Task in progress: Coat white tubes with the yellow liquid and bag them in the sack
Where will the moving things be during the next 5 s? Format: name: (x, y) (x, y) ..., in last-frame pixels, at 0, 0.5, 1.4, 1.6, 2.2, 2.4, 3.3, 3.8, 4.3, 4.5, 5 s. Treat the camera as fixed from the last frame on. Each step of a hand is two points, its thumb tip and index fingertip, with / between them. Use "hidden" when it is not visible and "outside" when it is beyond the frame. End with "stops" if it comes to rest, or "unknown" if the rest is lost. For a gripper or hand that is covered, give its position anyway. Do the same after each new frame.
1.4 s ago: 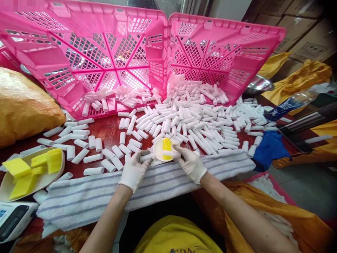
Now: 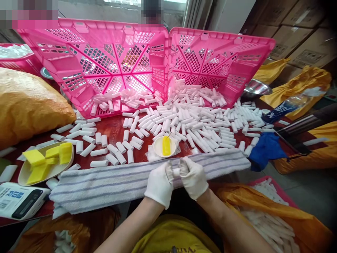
white tube: hidden (198, 138) (170, 145) (170, 146) (168, 150) (169, 150) (174, 170) hidden hidden hidden hidden
white tube cap: hidden (131, 154) (149, 151) (149, 152) (148, 152) (148, 152) (166, 172) hidden hidden hidden hidden
white tube: hidden hidden hidden hidden hidden hidden hidden hidden hidden (182, 142) (169, 144)
white tube cap: hidden hidden hidden hidden hidden hidden hidden hidden hidden (118, 150) (131, 150)
left hand: (172, 165)/(175, 173) (129, 157)/(138, 153) (153, 149)/(151, 146) (153, 150)/(152, 146) (152, 150)/(151, 146) (152, 151)/(151, 146) (166, 161)/(168, 171) (151, 158)/(154, 155) unknown
right hand: (182, 160)/(180, 169) (199, 140)/(195, 140) (172, 145)/(172, 143) (174, 147)/(172, 144) (173, 152)/(170, 150) (173, 152)/(172, 145) (176, 163)/(178, 169) unknown

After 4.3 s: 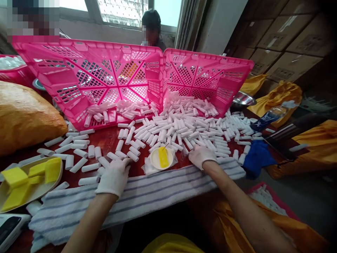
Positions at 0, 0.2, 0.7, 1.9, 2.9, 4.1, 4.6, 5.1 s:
white tube: hidden (179, 154) (167, 156) (166, 163) (175, 177) hidden hidden hidden
white tube cap: hidden (114, 164) (127, 163) (145, 169) (163, 179) hidden hidden hidden
white tube: hidden hidden hidden hidden hidden hidden (191, 157) (194, 143)
right hand: (190, 151)/(193, 153) (184, 151)/(181, 151) (173, 157)/(170, 152) (172, 165)/(170, 161) (180, 176)/(179, 173) (210, 159)/(212, 161) (193, 153)/(194, 153) (200, 141)/(203, 149)

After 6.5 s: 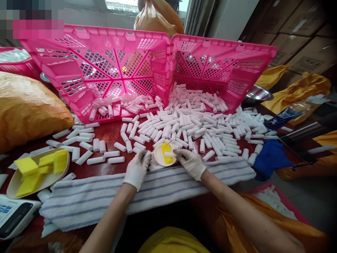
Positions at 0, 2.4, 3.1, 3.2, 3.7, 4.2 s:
white tube: hidden hidden (169, 148) (169, 152) (170, 156) (171, 159)
white tube cap: hidden (117, 170) (142, 164) (143, 161) (148, 161) (150, 161)
left hand: (150, 155)/(149, 153) (114, 171)/(114, 165) (147, 162)/(145, 159) (148, 159)/(146, 156) (153, 160)/(150, 156) (152, 162)/(151, 156)
right hand: (177, 155)/(173, 152) (225, 160)/(221, 155) (174, 146)/(171, 146) (174, 150)/(171, 149) (176, 156)/(173, 150) (177, 160)/(175, 158)

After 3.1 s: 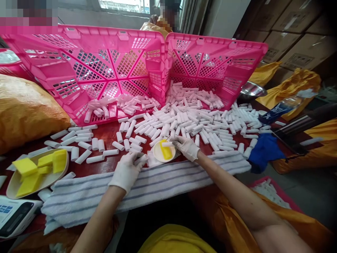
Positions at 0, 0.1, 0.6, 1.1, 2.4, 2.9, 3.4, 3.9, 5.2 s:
white tube: (167, 144) (167, 148) (168, 152) (169, 155) (185, 181) hidden hidden hidden hidden
white tube cap: (141, 160) (142, 157) (147, 158) (149, 158) (176, 183) hidden hidden hidden hidden
left hand: (146, 159)/(143, 156) (147, 155)/(145, 153) (152, 157)/(148, 153) (151, 158)/(150, 153) (181, 173)/(182, 184) (168, 160)/(154, 143) (166, 160)/(155, 141) (166, 161)/(155, 144) (167, 162)/(157, 144)
right hand: (172, 142)/(169, 143) (172, 146)/(169, 145) (174, 152)/(171, 146) (175, 155)/(173, 154) (191, 170)/(190, 181) (284, 203)/(292, 213) unknown

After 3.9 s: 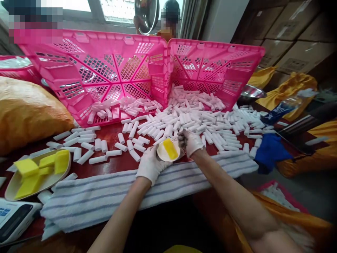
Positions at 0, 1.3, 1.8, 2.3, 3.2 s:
right hand: (180, 126)/(181, 134) (178, 139)/(176, 143) unknown

